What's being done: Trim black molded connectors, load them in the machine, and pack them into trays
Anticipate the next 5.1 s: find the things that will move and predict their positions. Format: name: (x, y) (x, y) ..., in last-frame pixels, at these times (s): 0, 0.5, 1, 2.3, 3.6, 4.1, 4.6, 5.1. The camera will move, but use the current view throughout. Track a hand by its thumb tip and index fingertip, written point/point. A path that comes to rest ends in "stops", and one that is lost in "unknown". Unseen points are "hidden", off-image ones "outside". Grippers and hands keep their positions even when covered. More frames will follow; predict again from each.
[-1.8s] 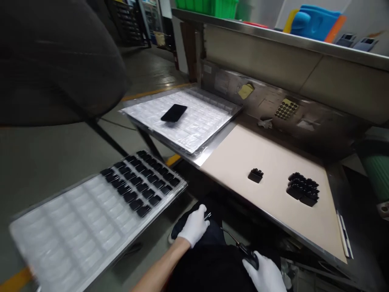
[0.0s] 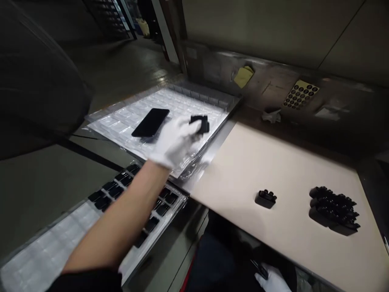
black molded connector: (199, 124) (223, 107) (239, 96) hidden hidden hidden hidden hidden
black molded connector: (266, 199) (266, 199) (266, 199) (189, 279) (127, 251) (134, 246) (142, 237) (142, 237)
black-handled trimming knife: (260, 269) (261, 268) (262, 267) outside outside outside outside outside

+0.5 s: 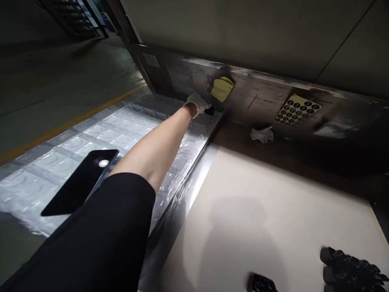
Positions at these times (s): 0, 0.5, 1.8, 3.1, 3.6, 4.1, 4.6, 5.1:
black molded connector: (181, 166) (211, 132) hidden hidden hidden hidden hidden hidden
black molded connector: (261, 284) (261, 284) outside outside outside outside stops

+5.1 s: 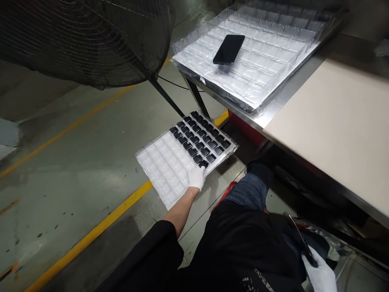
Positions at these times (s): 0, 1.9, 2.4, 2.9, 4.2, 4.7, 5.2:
left hand: (206, 174)/(203, 172) (313, 209)/(316, 196) outside outside outside unknown

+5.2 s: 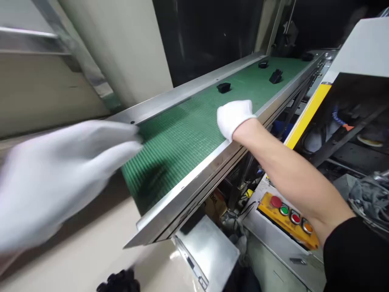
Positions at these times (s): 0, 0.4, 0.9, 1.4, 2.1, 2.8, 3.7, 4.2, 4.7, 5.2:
black molded connector: (230, 107) (231, 102) (231, 91) hidden hidden hidden hidden hidden hidden hidden
black molded connector: (224, 88) (226, 89) (193, 86) hidden hidden hidden hidden hidden hidden hidden
right hand: (221, 121)/(224, 124) (225, 116)/(223, 123) (227, 98)/(218, 82) unknown

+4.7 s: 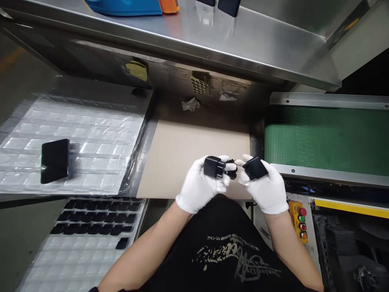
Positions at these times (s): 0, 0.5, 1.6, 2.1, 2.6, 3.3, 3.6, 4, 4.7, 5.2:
black molded connector: (255, 169) (253, 184) (242, 193) (247, 175) (256, 191) (176, 170) (149, 176) (129, 163) (222, 165) (250, 189)
black molded connector: (214, 167) (216, 182) (213, 175) (225, 149) (224, 156) stops
crumpled white cloth: (190, 105) (190, 105) (190, 105) (190, 105) (190, 105) (190, 105) (188, 106) (189, 112) (259, 174) (260, 184)
left hand: (213, 157)/(226, 159) (223, 185)/(224, 172) (214, 176)/(220, 165) (220, 153)/(221, 151) unknown
right hand: (264, 158)/(238, 159) (236, 197)/(232, 181) (233, 201)/(230, 189) (239, 178)/(241, 173) (248, 192)/(249, 191) (207, 140)/(206, 130) (184, 112)/(182, 108) (176, 110)/(178, 112) (254, 172)/(253, 180) (268, 186)/(264, 175)

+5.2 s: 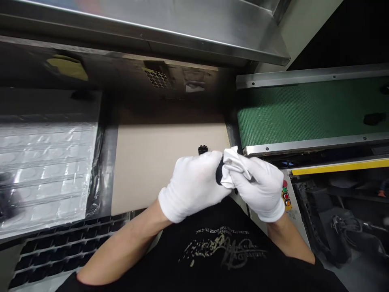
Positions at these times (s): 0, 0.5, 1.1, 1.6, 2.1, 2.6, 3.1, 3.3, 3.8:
black molded connector: (221, 173) (194, 171) (193, 170) (193, 170) (190, 169) (193, 165) (177, 156) (164, 147) (150, 136)
crumpled white cloth: (233, 166) (210, 156) (224, 158) (218, 151) (215, 145) (198, 136) (184, 143) (191, 129) (167, 95)
left hand: (227, 175)/(219, 174) (191, 176)/(191, 172) (189, 175)/(183, 177) (191, 174)/(186, 174) (188, 174)/(184, 174) (186, 168)/(185, 168) (178, 156)/(172, 158) (165, 153)/(162, 150) (153, 138)/(154, 132)
right hand: (234, 165)/(228, 155) (217, 163)/(197, 154) (212, 159)/(215, 141) (208, 150)/(207, 148) (202, 145)/(202, 141) (189, 136)/(185, 134) (180, 141)/(169, 143) (184, 127)/(185, 125) (187, 120)/(194, 109)

